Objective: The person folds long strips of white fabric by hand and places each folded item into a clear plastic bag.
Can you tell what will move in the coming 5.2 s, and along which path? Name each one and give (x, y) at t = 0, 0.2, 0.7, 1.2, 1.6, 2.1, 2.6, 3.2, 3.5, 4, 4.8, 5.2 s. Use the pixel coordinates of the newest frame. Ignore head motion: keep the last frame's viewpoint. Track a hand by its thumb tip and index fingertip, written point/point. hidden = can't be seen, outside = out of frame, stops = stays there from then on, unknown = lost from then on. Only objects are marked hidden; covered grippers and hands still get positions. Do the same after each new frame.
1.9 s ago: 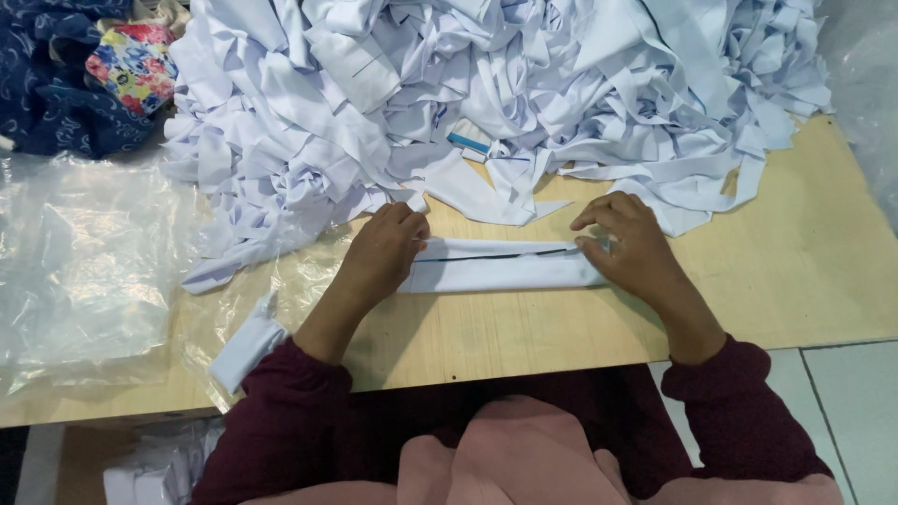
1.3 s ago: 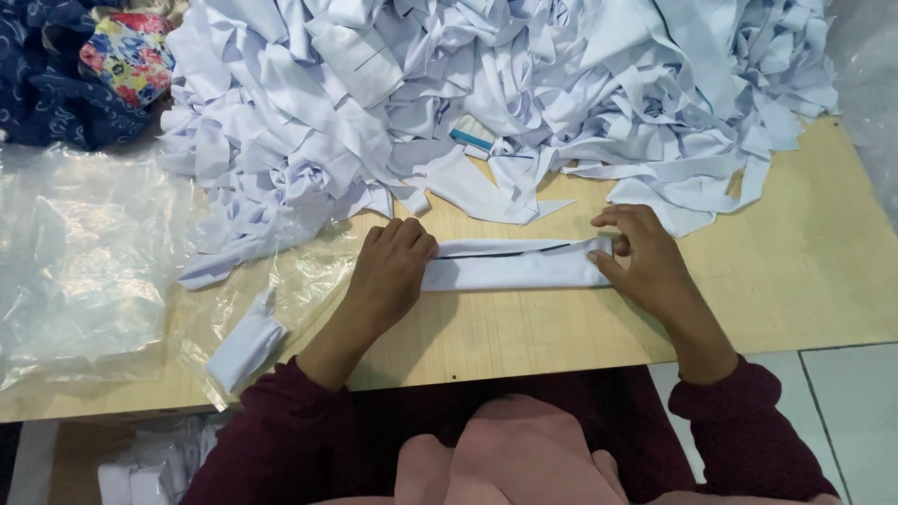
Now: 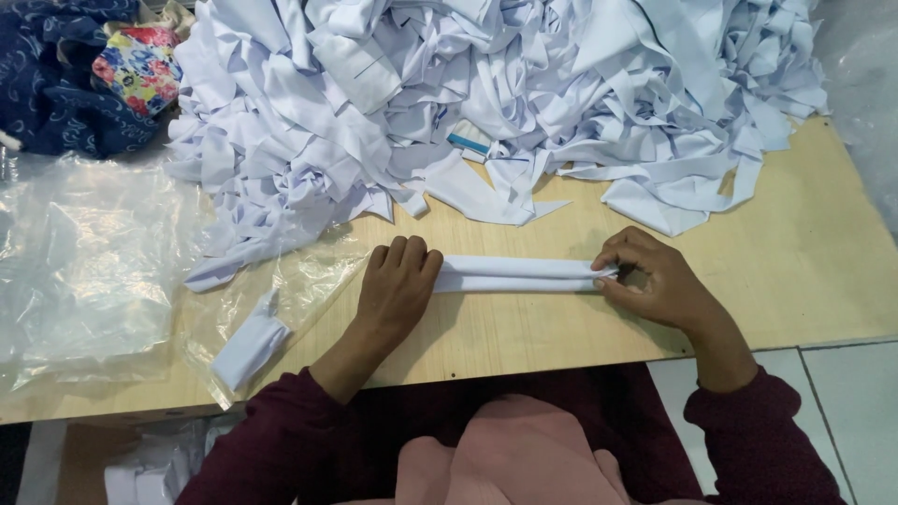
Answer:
white fabric strip with dark line: (502, 275) (504, 274) (500, 277) (498, 278) (497, 277) (465, 280) (469, 292) (464, 267) (468, 270) (464, 267) (455, 252) (464, 335)
left hand: (425, 260)/(426, 269) (424, 261)/(427, 269) (412, 278)/(418, 273) (421, 287)/(425, 288) (419, 286)/(424, 287) (443, 260)/(410, 241) (449, 311)/(466, 290) (472, 306)/(461, 311) (467, 304)/(459, 291) (470, 297)/(441, 278) (461, 260)/(441, 240) (462, 330)/(461, 336)
right hand: (599, 281)/(598, 269) (599, 280)/(597, 272) (599, 286)/(597, 283) (605, 284)/(603, 285) (592, 291)/(591, 289) (521, 379)/(522, 348) (524, 386)/(519, 375) (458, 228)/(452, 222) (462, 222)/(455, 216) (455, 225)/(451, 204) (468, 245)/(473, 238) (479, 338)/(472, 341)

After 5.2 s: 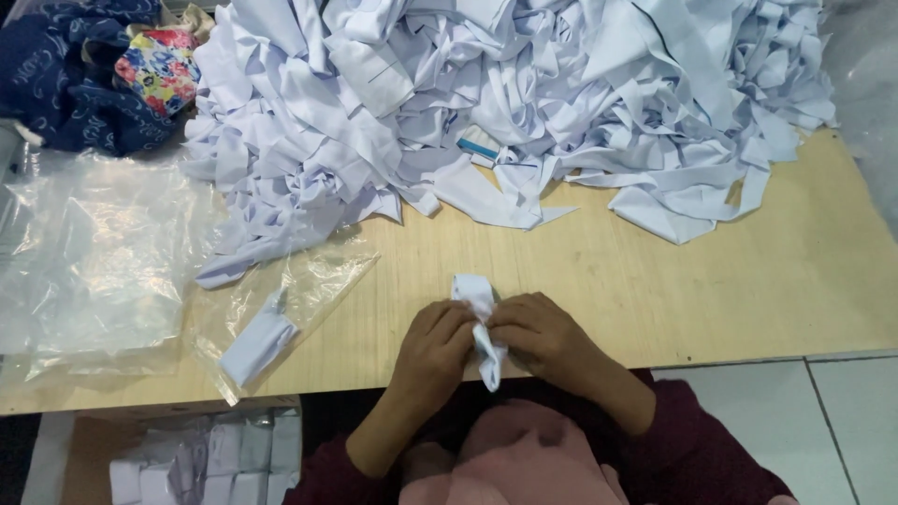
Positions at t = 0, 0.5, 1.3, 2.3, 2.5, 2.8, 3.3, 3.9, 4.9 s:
white fabric strip with dark line: (481, 330) (489, 365) (475, 325) (468, 274) (468, 284) (465, 286) (466, 284) (462, 284) (587, 238)
clear plastic bag with folded fabric: (279, 316) (279, 316) (279, 316) (279, 316) (279, 316) (279, 316) (279, 316) (279, 316) (450, 281)
left hand: (480, 325)/(478, 331) (484, 372)/(485, 367) (475, 348)/(464, 346) (446, 281)/(451, 276) (449, 299)/(454, 291) (450, 304)/(451, 295) (452, 305)/(451, 293) (418, 294)/(393, 268) (540, 300)/(512, 288)
right hand: (496, 334)/(489, 336) (506, 376)/(493, 366) (478, 310)/(470, 309) (483, 268)/(479, 266) (491, 284)/(487, 283) (486, 299)/(489, 287) (488, 293)/(486, 284) (488, 289)/(487, 285) (602, 260)/(603, 245)

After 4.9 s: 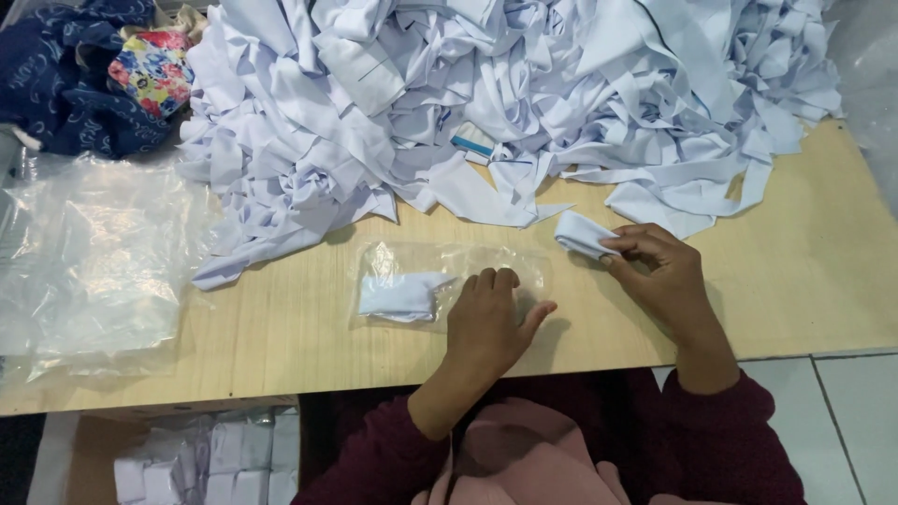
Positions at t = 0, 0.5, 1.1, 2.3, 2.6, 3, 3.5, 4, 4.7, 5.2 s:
white fabric strip with dark line: (586, 237) (559, 282) (493, 272) (460, 253) (461, 258) (448, 261) (433, 275) (420, 280) (423, 290) (434, 256)
clear plastic bag with folded fabric: (446, 285) (448, 286) (439, 288) (429, 297) (427, 298) (422, 293) (428, 287) (432, 280) (447, 274) (448, 230)
left hand: (540, 301)/(512, 289) (515, 285)/(516, 285) (459, 285)/(467, 275) (448, 248)/(453, 235) (454, 264)/(455, 241) (456, 261)/(469, 229) (460, 252)/(461, 226) (453, 241)/(455, 215) (456, 246)/(448, 207) (443, 217)/(437, 211)
right hand: (602, 259)/(603, 244) (582, 302)/(576, 285) (525, 287)/(525, 284) (497, 258)/(489, 254) (496, 264)/(487, 258) (479, 266)/(471, 260) (470, 269)/(470, 250) (487, 250)/(495, 267) (473, 253)/(483, 252) (491, 218)/(499, 197)

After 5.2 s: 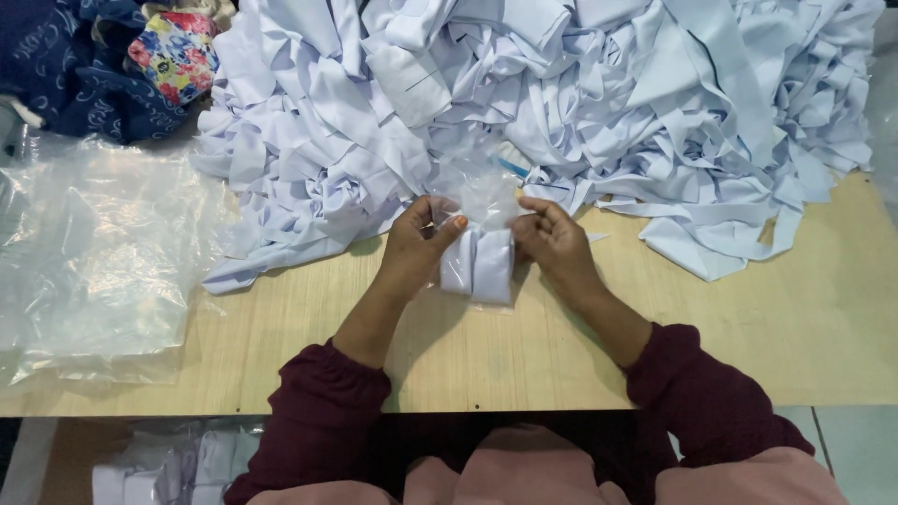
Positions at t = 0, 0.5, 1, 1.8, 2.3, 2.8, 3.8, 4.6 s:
white fabric strip with dark line: (457, 261) (476, 273) (473, 263) (356, 299) (303, 306) (312, 298) (343, 271) (343, 271)
clear plastic bag with folded fabric: (477, 236) (484, 238) (484, 231) (390, 285) (373, 287) (380, 276) stops
long white fabric strip with ragged edge: (408, 84) (408, 84) (408, 84) (408, 84) (408, 84) (398, 78) (515, 165) (559, 262)
left hand: (464, 221)/(457, 215) (476, 241)/(460, 227) (476, 228)/(460, 211) (384, 247)/(371, 246) (380, 276)/(374, 248) (387, 116)/(382, 93) (490, 167)/(487, 144) (528, 270)/(510, 258)
right hand: (515, 227)/(522, 206) (492, 249)/(502, 226) (486, 277)/(498, 210) (452, 227)/(457, 215) (421, 248)/(420, 242) (420, 92)/(423, 87) (508, 167)/(539, 88) (566, 269)/(582, 252)

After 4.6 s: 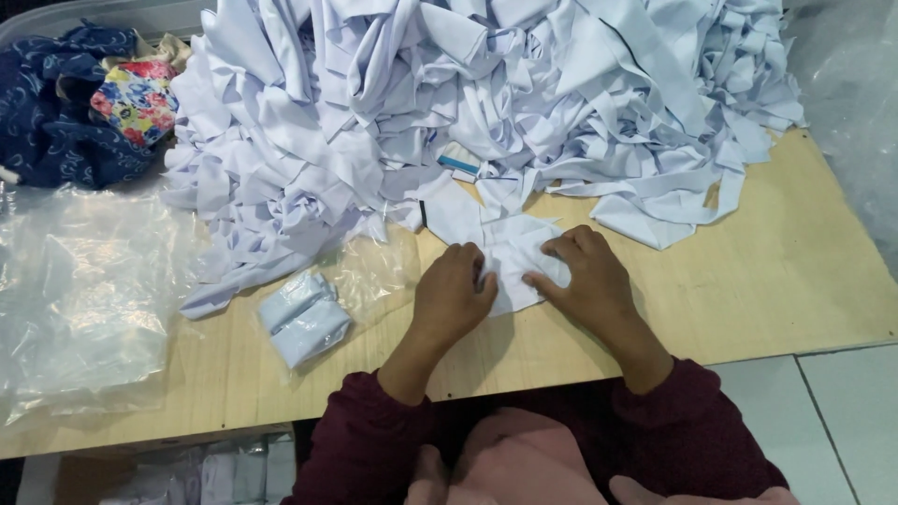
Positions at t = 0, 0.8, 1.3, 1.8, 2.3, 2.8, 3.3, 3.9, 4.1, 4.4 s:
long white fabric strip with ragged edge: (519, 267) (532, 270) (509, 278) (512, 276) (512, 276) (513, 279) (512, 292) (500, 321) (499, 319) (500, 312)
left hand: (494, 277)/(476, 267) (485, 273)/(478, 253) (538, 263)/(531, 258) (528, 264)/(530, 258) (537, 261)/(532, 251) (540, 263)/(530, 258) (525, 282)/(526, 280) (363, 333)/(367, 339) (349, 334)/(350, 333) (349, 326)/(345, 325)
right hand: (533, 271)/(548, 252) (579, 260)/(593, 225) (578, 257)/(577, 243) (547, 267)/(555, 257) (550, 272)/(555, 261) (560, 263)/(558, 259) (560, 280)/(560, 271) (648, 284)/(650, 274) (650, 284)/(653, 272) (658, 282)/(669, 259)

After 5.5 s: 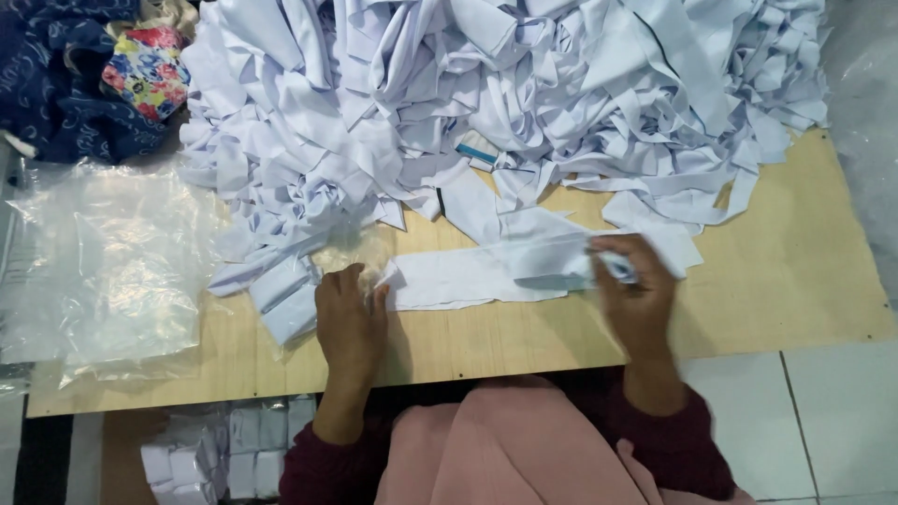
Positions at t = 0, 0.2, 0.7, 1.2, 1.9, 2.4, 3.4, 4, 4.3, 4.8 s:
long white fabric strip with ragged edge: (498, 278) (516, 271) (529, 269) (527, 274) (519, 279) (515, 291) (530, 299) stops
long white fabric strip: (596, 257) (745, 231) (736, 248) (751, 250) hidden hidden (691, 258) (675, 256) (668, 260) (636, 255)
small white fabric scrap: hidden (871, 263) (835, 252) (835, 252) (835, 252) (835, 252) (835, 252) (831, 249) (886, 183) (767, 160)
left hand: (386, 288)/(365, 272) (369, 288)/(361, 278) (361, 293)/(357, 296) (373, 299)/(356, 293) (352, 299)/(345, 295) (356, 297)/(349, 296) (475, 289)/(507, 294) (514, 307)/(501, 304) (498, 298)/(497, 304) (471, 280)/(464, 267)
right hand: (597, 263)/(598, 249) (853, 237)/(854, 231) (716, 264)/(728, 264) (676, 252)/(689, 243) (711, 250)/(718, 237) (690, 257)/(698, 246) (574, 305)/(569, 290) (808, 274)/(807, 269) outside (836, 247)/(833, 246)

